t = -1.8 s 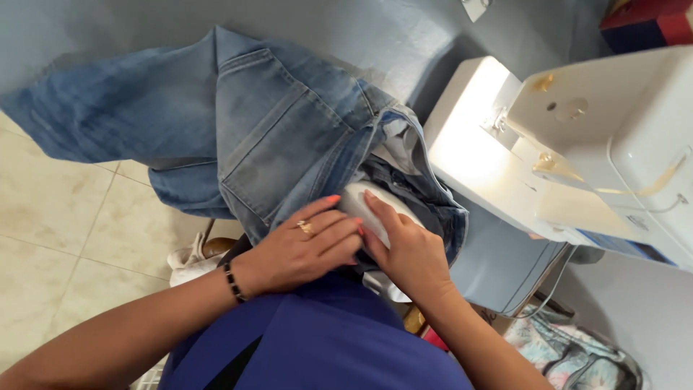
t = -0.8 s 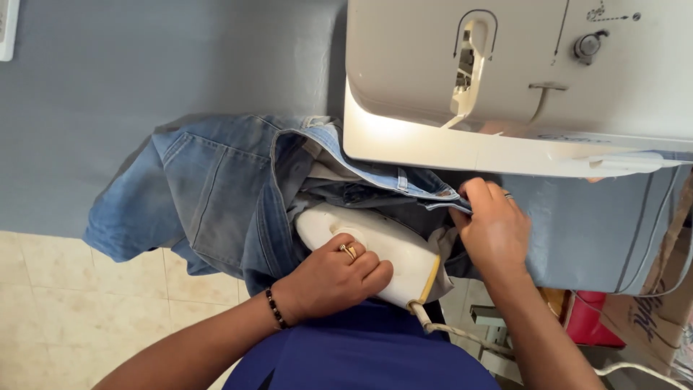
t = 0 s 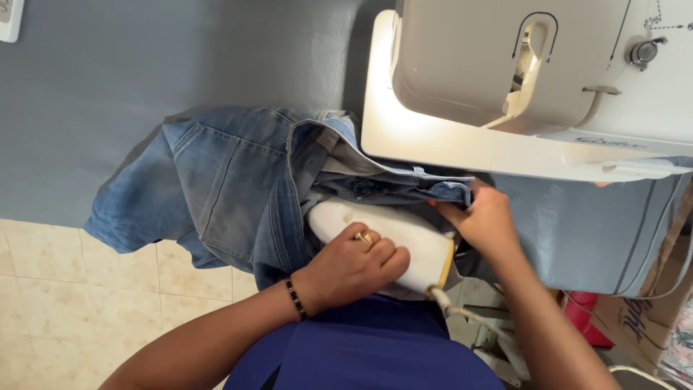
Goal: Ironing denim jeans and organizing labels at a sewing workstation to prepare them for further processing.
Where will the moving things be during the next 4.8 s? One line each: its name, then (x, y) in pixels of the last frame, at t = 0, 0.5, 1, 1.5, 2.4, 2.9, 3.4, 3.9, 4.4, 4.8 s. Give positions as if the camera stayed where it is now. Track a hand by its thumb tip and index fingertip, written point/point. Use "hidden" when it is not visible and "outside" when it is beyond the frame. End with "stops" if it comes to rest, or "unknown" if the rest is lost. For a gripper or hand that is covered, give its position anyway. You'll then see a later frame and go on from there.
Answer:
white clothes iron: (381, 241) (371, 245) (353, 251) (360, 255) (365, 241) stops
left hand: (395, 252)/(391, 257) (407, 286)/(397, 241) (268, 250)/(258, 245) (264, 242)/(266, 236) (273, 242)/(272, 229) stops
right hand: (435, 202)/(450, 195) (404, 254)/(399, 232) (344, 251)/(334, 218) (363, 258)/(342, 234) (351, 237)/(355, 205) (351, 238)/(352, 207) (347, 237)/(350, 205) (356, 248)/(354, 218) stops

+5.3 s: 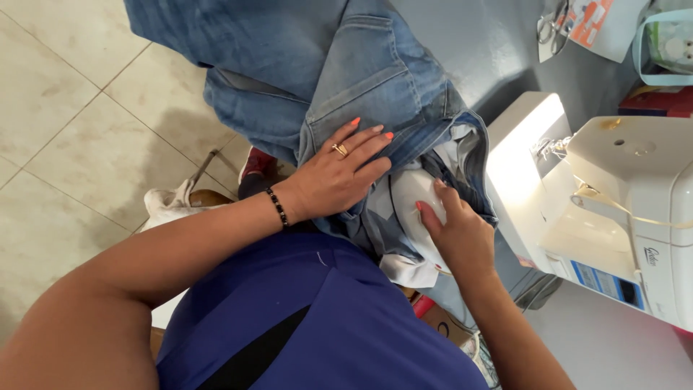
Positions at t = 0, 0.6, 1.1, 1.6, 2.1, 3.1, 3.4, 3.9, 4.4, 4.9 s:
white clothes iron: (424, 216) (421, 215) (423, 211) (414, 221) (428, 214) (416, 219) (416, 222) (428, 212) (470, 251) (568, 368)
left hand: (377, 170)/(392, 156) (377, 170)/(392, 157) (377, 169)/(390, 158) (378, 170)/(392, 158) (378, 171)/(392, 158) (380, 173)/(394, 158) (380, 176)/(393, 161) (379, 177)/(392, 160) (379, 180)/(390, 162) (397, 253)/(431, 218)
right hand: (418, 207)/(436, 186) (416, 208)/(434, 187) (413, 208)/(431, 185) (407, 219)/(422, 195) (420, 210)/(436, 186) (408, 218)/(422, 191) (406, 222)/(420, 193) (419, 208)/(433, 182) (473, 271)/(499, 249) outside

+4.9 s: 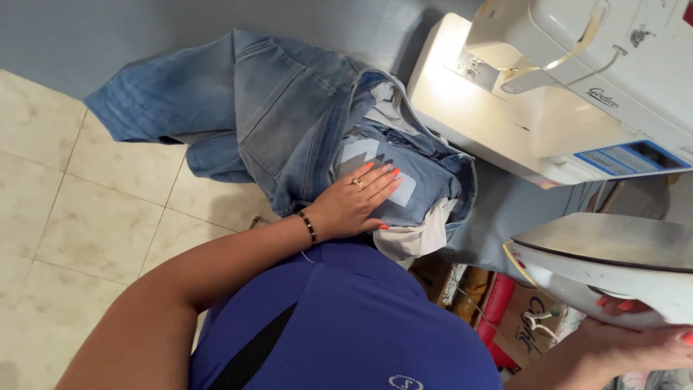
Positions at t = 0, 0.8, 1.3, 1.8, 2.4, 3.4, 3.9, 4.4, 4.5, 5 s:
white clothes iron: (612, 271) (396, 191) (389, 177) (383, 193) (391, 185) (388, 186) (395, 188) (398, 177) (396, 177) (387, 191)
left hand: (387, 226)/(399, 180) (298, 156)/(283, 119) (262, 119)/(250, 91) (259, 119)/(248, 94) stops
right hand: (678, 331)/(670, 307) (387, 182)/(382, 161) (372, 167)/(380, 142) (374, 187)/(396, 166) (379, 180)/(407, 166) (379, 191)/(408, 176) (384, 187)/(414, 172) (385, 174)/(415, 163) (381, 177)/(413, 165) (374, 195)/(405, 178)

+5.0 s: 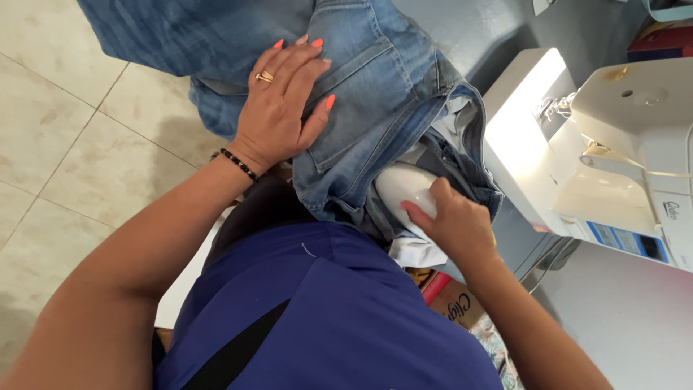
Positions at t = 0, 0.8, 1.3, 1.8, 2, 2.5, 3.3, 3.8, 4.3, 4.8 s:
white clothes iron: (419, 203) (420, 192) (429, 188) (416, 194) (419, 193) (425, 187) (428, 187) (423, 201) (433, 184) (432, 190)
right hand: (406, 204)/(441, 196) (409, 195)/(445, 190) (413, 182)/(446, 170) (405, 194)/(440, 187) (408, 188)/(443, 180) (410, 186)/(446, 178) (409, 186)/(448, 177) (404, 199)/(440, 190) (411, 185)/(447, 175) (406, 182)/(439, 178)

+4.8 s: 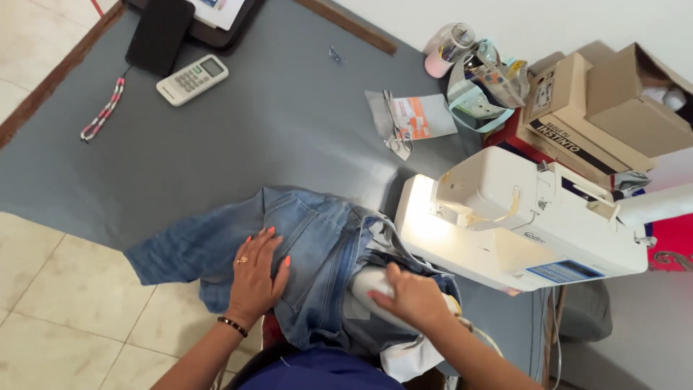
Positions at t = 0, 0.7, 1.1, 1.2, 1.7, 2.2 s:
white clothes iron: (392, 297) (385, 299) (385, 302) (387, 309) (388, 312) (389, 302)

